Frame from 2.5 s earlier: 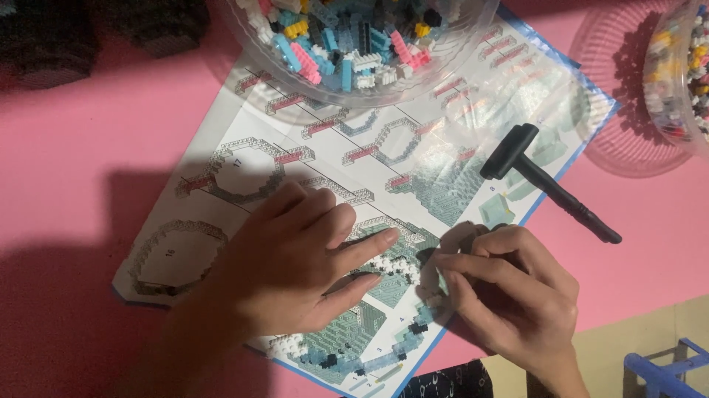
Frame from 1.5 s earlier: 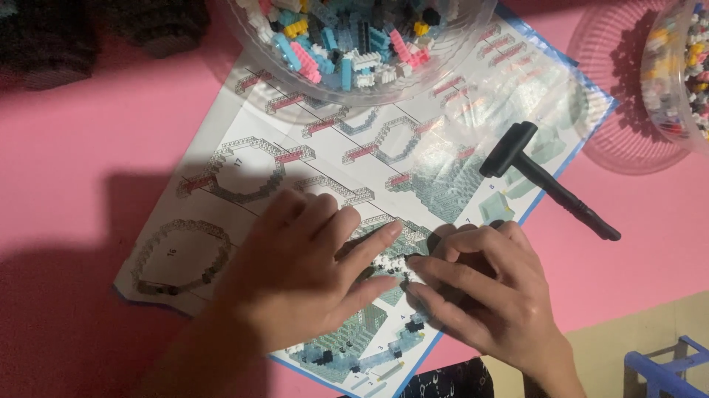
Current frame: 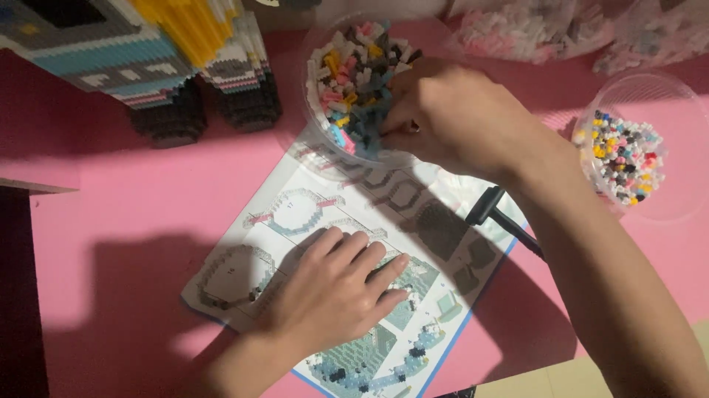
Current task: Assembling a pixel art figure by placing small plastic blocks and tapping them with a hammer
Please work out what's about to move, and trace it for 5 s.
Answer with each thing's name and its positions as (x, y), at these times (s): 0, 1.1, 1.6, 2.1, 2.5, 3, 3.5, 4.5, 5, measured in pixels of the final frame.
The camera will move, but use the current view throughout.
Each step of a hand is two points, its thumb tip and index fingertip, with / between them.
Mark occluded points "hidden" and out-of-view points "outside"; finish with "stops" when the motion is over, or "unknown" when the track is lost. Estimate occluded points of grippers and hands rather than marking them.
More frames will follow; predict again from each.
ring-shaped block assembly: (360, 337) (366, 324) (365, 323) (365, 325) (365, 327) (365, 324) (362, 328) (357, 327) (348, 327)
small white block: hidden (457, 281) (438, 281) (428, 293) (424, 297) (450, 284) (425, 301) (415, 296) (409, 290)
left hand: (412, 295)/(403, 258) (406, 296)/(400, 241) (405, 299)/(398, 241) (406, 294)/(398, 243) (404, 296)/(396, 243) (402, 292)/(396, 247) (391, 293)/(397, 261) (394, 283)/(394, 277) (387, 278)/(363, 286)
right hand: (389, 142)/(388, 144) (442, 300)/(453, 274) (436, 311)/(439, 274) (429, 316)/(429, 292) (428, 316)/(423, 295) (452, 301)/(455, 275) (428, 319)/(425, 293) (423, 317)/(427, 302) (433, 308)/(420, 296)

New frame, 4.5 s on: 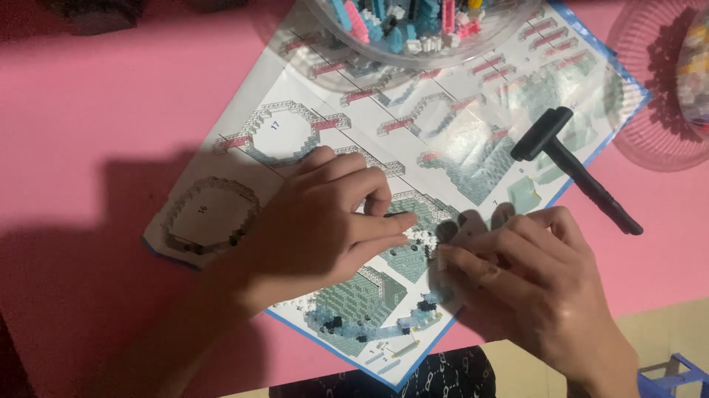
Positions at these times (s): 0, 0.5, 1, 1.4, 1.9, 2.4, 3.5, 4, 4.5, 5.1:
small black hammer: (568, 165) (568, 165) (568, 165) (568, 167) (517, 258) (508, 275) (518, 280) (495, 250) (593, 153) (595, 165)
ring-shaped block assembly: (360, 283) (348, 289) (346, 293) (345, 289) (348, 292) (345, 290) (346, 291) (345, 291) (346, 288) (352, 276)
left hand: (408, 234)/(409, 227) (402, 232)/(370, 238) (400, 235)/(387, 240) (401, 231)/(397, 228) (401, 235)/(396, 234) (397, 233)/(393, 231) (398, 236)/(390, 232) (399, 234)/(382, 234) (394, 236)/(403, 227) (382, 222)/(407, 217)
right hand: (440, 274)/(448, 258) (455, 265)/(440, 251) (439, 265)/(449, 258) (566, 220)/(592, 195) (589, 292)/(581, 280) (567, 283)/(544, 302) (579, 237)/(566, 284) (578, 228)/(561, 272) (627, 199)/(635, 213) (434, 275)/(463, 239)

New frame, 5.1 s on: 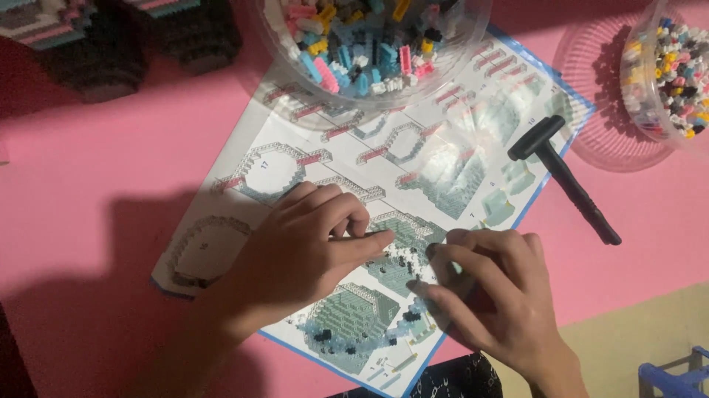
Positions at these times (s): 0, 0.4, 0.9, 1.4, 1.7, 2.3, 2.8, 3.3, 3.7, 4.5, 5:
ring-shaped block assembly: (345, 295) (347, 289) (351, 285) (352, 284) (352, 283) (353, 281) (353, 282) (353, 283) (345, 306) (337, 346) (330, 365)
small white block: (417, 264) (424, 265) (450, 257) (475, 250) (470, 238) (471, 235) (470, 248) (465, 247) (466, 252) hidden hidden
left hand: (368, 242)/(390, 235) (369, 238)/(391, 234) (384, 237)/(382, 232) (377, 237)/(389, 228) (379, 233)/(384, 230) (379, 232)/(384, 229) (378, 233)/(384, 228) (385, 252)/(382, 228) (382, 262)/(376, 260) (299, 179)/(305, 237) (315, 193)/(248, 243)
right hand: (422, 287)/(443, 252) (450, 260)/(424, 224) (484, 248)/(455, 237) (495, 243)/(473, 235) (479, 236)/(478, 232) (488, 233)/(480, 232) (479, 242)/(481, 244) (478, 237)/(481, 238) (479, 233)/(485, 246) (435, 281)/(444, 263) (419, 337)/(433, 264)

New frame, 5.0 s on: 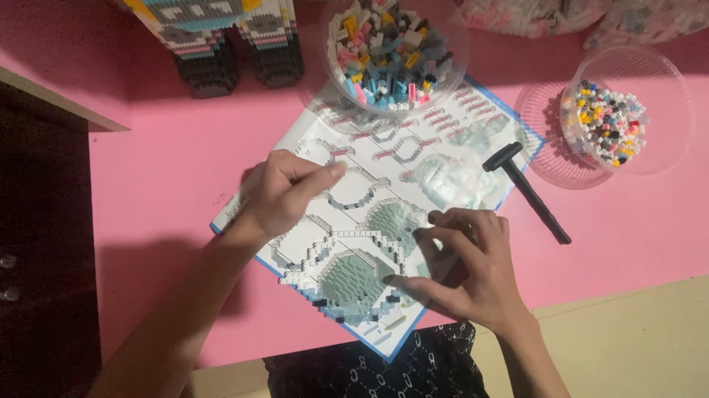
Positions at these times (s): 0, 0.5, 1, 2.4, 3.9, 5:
ring-shaped block assembly: (343, 276) (346, 268) (359, 232) (363, 229) (375, 242) (358, 246)
small white block: hidden hidden hidden hidden (405, 250) (424, 249)
left hand: (343, 166)/(291, 195) (371, 244)/(363, 231) (376, 216)/(360, 214) (376, 211)/(376, 206) (399, 237)/(401, 248) (397, 239)/(397, 249)
right hand: (408, 286)/(422, 232) (403, 299)/(428, 265) (442, 249)/(449, 254) (416, 266)/(414, 237) (414, 247)/(411, 249) (421, 259)/(417, 257)

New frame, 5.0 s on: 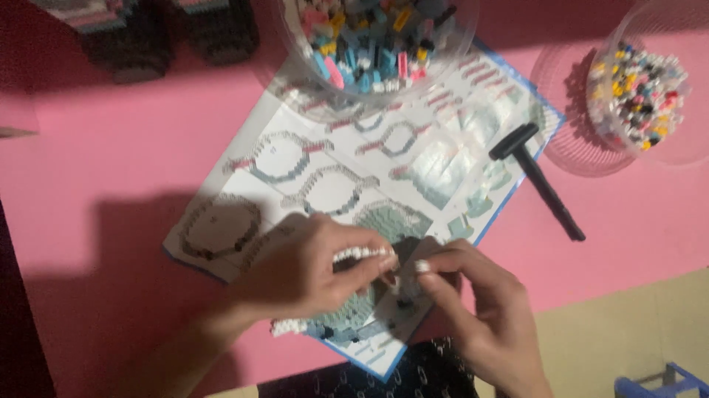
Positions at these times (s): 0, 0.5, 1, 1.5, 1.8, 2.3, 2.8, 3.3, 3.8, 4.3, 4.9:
ring-shaped block assembly: (341, 294) (347, 295) (357, 304) (351, 303) (350, 302) (351, 309) (345, 300) (352, 289) (361, 292) (357, 283) (350, 285)
small white block: (422, 266) (480, 189) (459, 172) stops
small white block: hidden hidden hidden hidden (474, 123) (491, 230) (453, 244) (426, 254) (420, 251) (435, 267) (439, 267)
left hand: (390, 265)/(390, 274) (398, 267)/(399, 260) (413, 278)/(414, 262) (404, 270)/(402, 259) (397, 265)/(400, 251) (400, 266)/(391, 258) (378, 270)/(376, 238) (355, 236)/(362, 238) (389, 330)/(411, 248) (380, 319)/(400, 247) (354, 230)/(364, 234)
right hand: (419, 282)/(414, 278) (482, 194)/(489, 190) (411, 52)/(419, 48) (387, 56)/(384, 62) (460, 130)/(473, 135) (488, 242)/(480, 232) (434, 267)/(440, 261) (425, 263)/(430, 250) (424, 261)/(423, 244) (442, 282)/(440, 263) (455, 266)/(445, 255)

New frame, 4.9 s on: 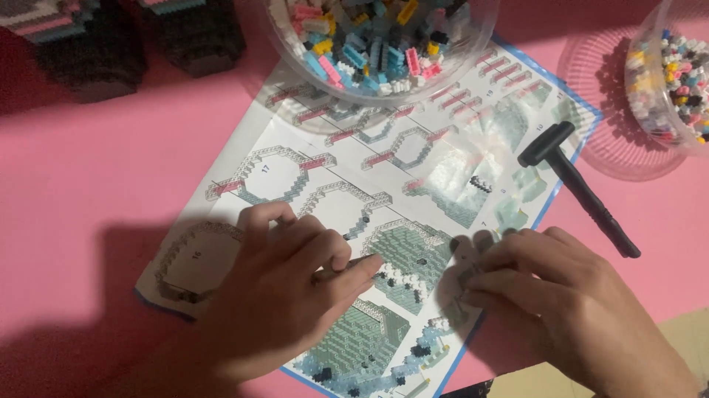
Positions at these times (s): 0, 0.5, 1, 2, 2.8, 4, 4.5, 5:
ring-shaped block assembly: (360, 329) (356, 327) (355, 321) (354, 317) (356, 314) (354, 324) stops
small white block: (465, 296) (463, 295) (433, 292) (430, 286) (426, 293) (430, 294) (443, 293) (432, 294)
left hand: (361, 259)/(373, 264) (367, 276)/(370, 263) (363, 262)/(367, 262) (365, 269)/(365, 255) (365, 273)/(372, 272) (385, 329)/(402, 281) (383, 333)/(404, 290) (386, 325)/(405, 288)
right hand: (484, 295)/(471, 281) (465, 313)/(472, 282) (436, 301)/(439, 282) (437, 295)/(438, 279) (433, 303)/(437, 287) (433, 303)/(443, 288) (445, 297)/(451, 278) (435, 302)/(444, 283)

